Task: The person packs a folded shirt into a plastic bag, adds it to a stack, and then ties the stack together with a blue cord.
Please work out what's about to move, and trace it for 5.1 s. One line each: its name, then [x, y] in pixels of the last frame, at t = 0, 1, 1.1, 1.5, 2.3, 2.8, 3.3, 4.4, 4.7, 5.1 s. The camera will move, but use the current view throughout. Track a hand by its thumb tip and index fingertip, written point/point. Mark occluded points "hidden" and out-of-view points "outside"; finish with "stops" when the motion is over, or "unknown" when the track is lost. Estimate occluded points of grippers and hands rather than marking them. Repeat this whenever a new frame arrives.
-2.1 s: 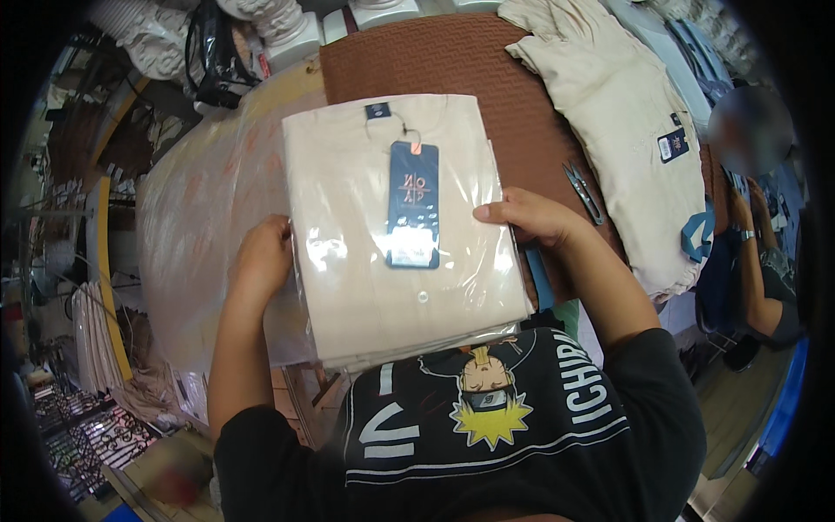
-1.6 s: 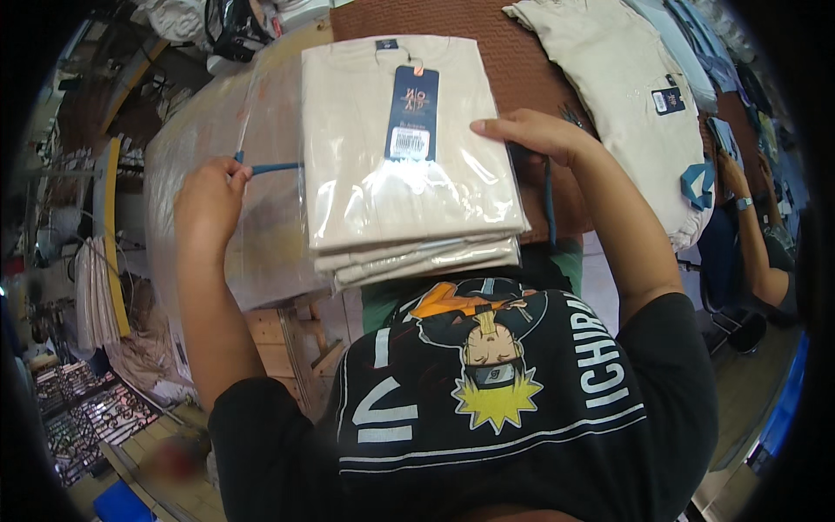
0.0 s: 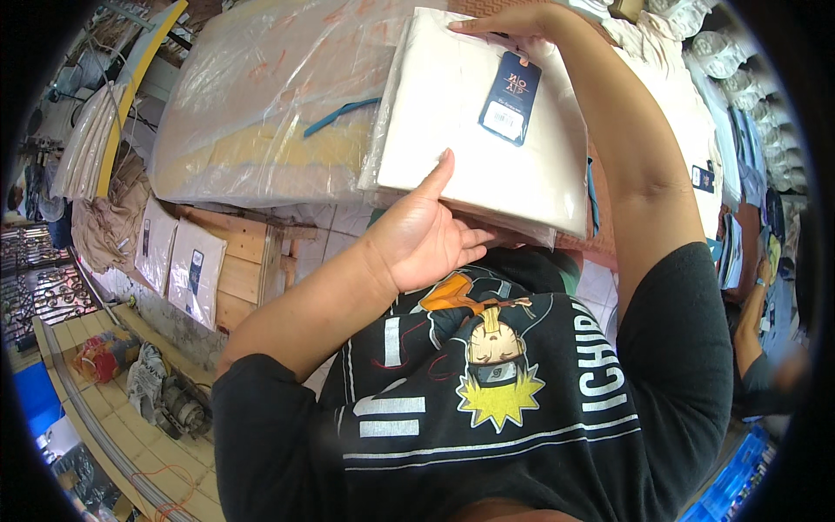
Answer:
stack of bagged cream shirts: [483, 130] [479, 125] [485, 125] [481, 115] [503, 120] [486, 120] [508, 134] [500, 137] [498, 119] [495, 117]
left hand: [420, 148]/[504, 196] [395, 41]/[408, 65] [393, 43]/[407, 66] [401, 20]/[413, 52] [426, 20]/[434, 58] [394, 34]/[408, 69] outside outside [392, 82]/[417, 94] [366, 68]/[393, 84]
right hand: [455, 25]/[471, 40] [536, 132]/[563, 115] [535, 133]/[563, 113] [539, 112]/[533, 101] [563, 119]/[563, 111] [553, 103]/[530, 93] [521, 282]/[518, 286] [621, 192]/[600, 172] [588, 148]/[564, 130] [598, 134]/[582, 116]

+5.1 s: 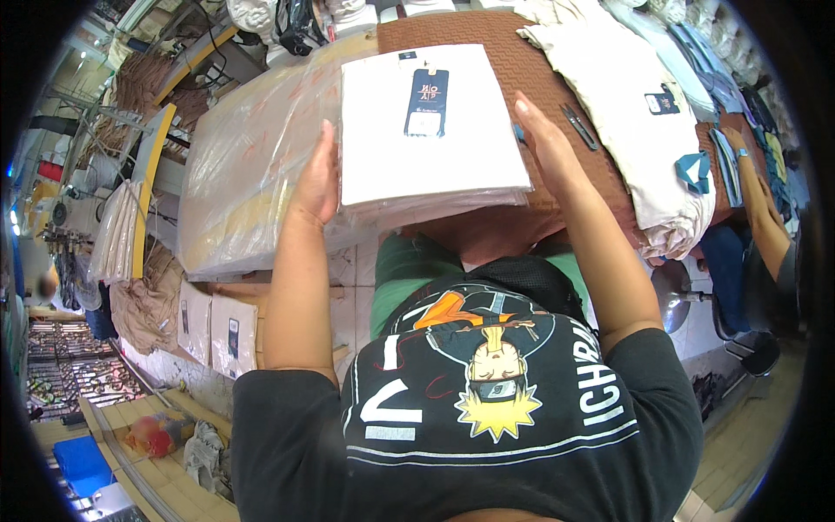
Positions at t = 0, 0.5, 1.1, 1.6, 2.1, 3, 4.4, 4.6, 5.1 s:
blue cord: [519, 133] [519, 133] [324, 152] [293, 139] [367, 66] [517, 83] [504, 86] [503, 107] [501, 101]
left hand: [320, 125]/[351, 132] [341, 111]/[374, 114] [301, 162]/[301, 159] [189, 149]/[183, 155] [366, 19]/[382, 29] [488, 90]/[492, 85] [484, 103]/[484, 96] [480, 108]/[492, 96] [478, 87]/[469, 102]
right hand: [523, 104]/[514, 98] [488, 68]/[472, 87] [532, 117]/[532, 116] [517, 124]/[523, 123] [522, 107]/[523, 108] [504, 105]/[497, 109] [505, 82]/[498, 90] [485, 85]/[481, 93] [481, 106]/[498, 110]

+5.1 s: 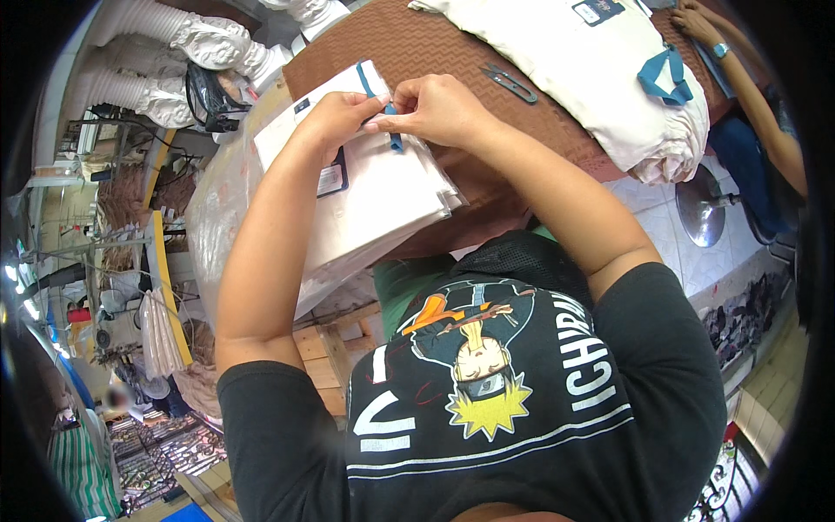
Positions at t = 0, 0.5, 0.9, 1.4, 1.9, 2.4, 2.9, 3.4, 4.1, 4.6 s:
blue cord: [389, 114] [368, 115] [368, 123] [377, 130] [367, 129] [371, 129] [370, 129] [369, 132] [363, 133] [423, 123]
left hand: [377, 99]/[378, 117] [314, 104]/[329, 105] [292, 107]/[307, 120] [347, 128]/[349, 119] [345, 73]/[352, 96] [341, 74]/[332, 98] [344, 84]/[333, 106] [333, 89]/[325, 109] [318, 90]/[312, 112] [418, 94]/[412, 106]
right hand: [376, 127]/[405, 113] [443, 119]/[460, 132] [401, 63]/[431, 84] [402, 127]/[415, 118] [388, 131]/[400, 126] [408, 131]/[414, 127] [397, 75]/[425, 96] [396, 128]/[408, 122] [386, 96]/[403, 116] [376, 120]/[400, 136]

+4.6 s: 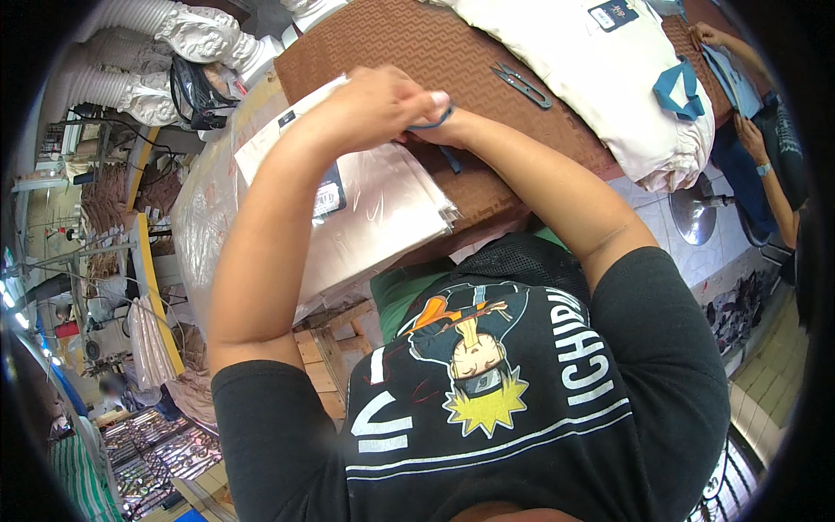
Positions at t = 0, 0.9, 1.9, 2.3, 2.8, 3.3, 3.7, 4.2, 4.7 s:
blue cord: [431, 125] [376, 142] [363, 144] [370, 148] [387, 153] [369, 133] [376, 142] [377, 141] [370, 148]
left hand: [431, 95]/[421, 107] [358, 126]/[360, 131] [341, 116]/[348, 119] [351, 135]/[364, 124] [378, 154]/[381, 144] [346, 129]/[349, 127] [363, 140]/[364, 140] [364, 146]/[361, 142] [356, 145]/[356, 141]
right hand: [379, 119]/[403, 137] [381, 119]/[393, 138] [372, 123]/[382, 139] [375, 131]/[382, 145] [378, 130]/[386, 146] [377, 124]/[377, 142] [370, 124]/[363, 136] [378, 142]/[366, 136] [376, 150]/[362, 138]

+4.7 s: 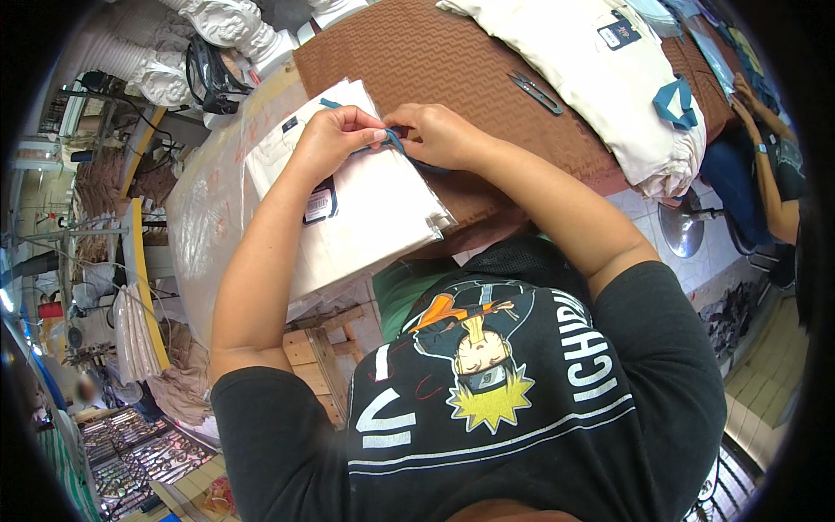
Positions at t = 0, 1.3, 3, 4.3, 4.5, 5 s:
blue cord: [393, 138] [384, 138] [387, 139] [376, 140] [374, 139] [368, 150]
left hand: [379, 134]/[378, 132] [373, 138]/[373, 134] [370, 133]/[369, 132] [365, 140]/[373, 141] [364, 139]/[369, 139] [338, 130]/[331, 131]
right hand: [399, 141]/[386, 128] [385, 123]/[380, 129] [376, 147]/[380, 127] [382, 162]/[395, 145] [381, 155]/[388, 147] [416, 169]/[409, 167]

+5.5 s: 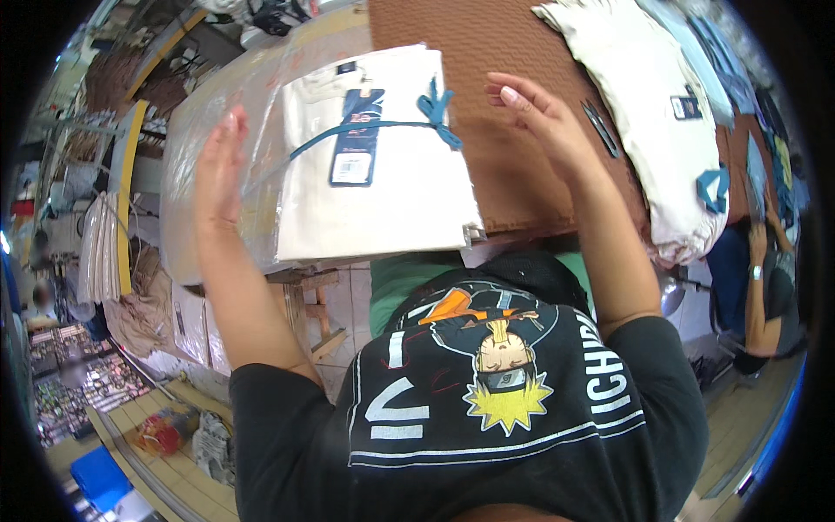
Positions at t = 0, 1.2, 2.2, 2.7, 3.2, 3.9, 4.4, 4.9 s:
stack of bagged cream shirts: [374, 157] [418, 133] [384, 144] [387, 147] [386, 145] stops
blue cord: [411, 124] [434, 92] [418, 149] [413, 171] [411, 166] [413, 165] [417, 167] [391, 163]
left hand: [227, 115]/[230, 115] [325, 178]/[323, 160] [320, 229]/[319, 228] [311, 235]/[304, 230] [285, 156]/[308, 150] [298, 143]/[314, 136] [274, 178]/[296, 172] [273, 192]/[301, 173]
right hand: [501, 95]/[490, 80] [512, 185]/[523, 118] [498, 86]/[490, 84] [506, 98]/[496, 97] [449, 63]/[437, 72] [411, 120]/[401, 106] [511, 79]/[499, 61] [511, 112]/[492, 97]

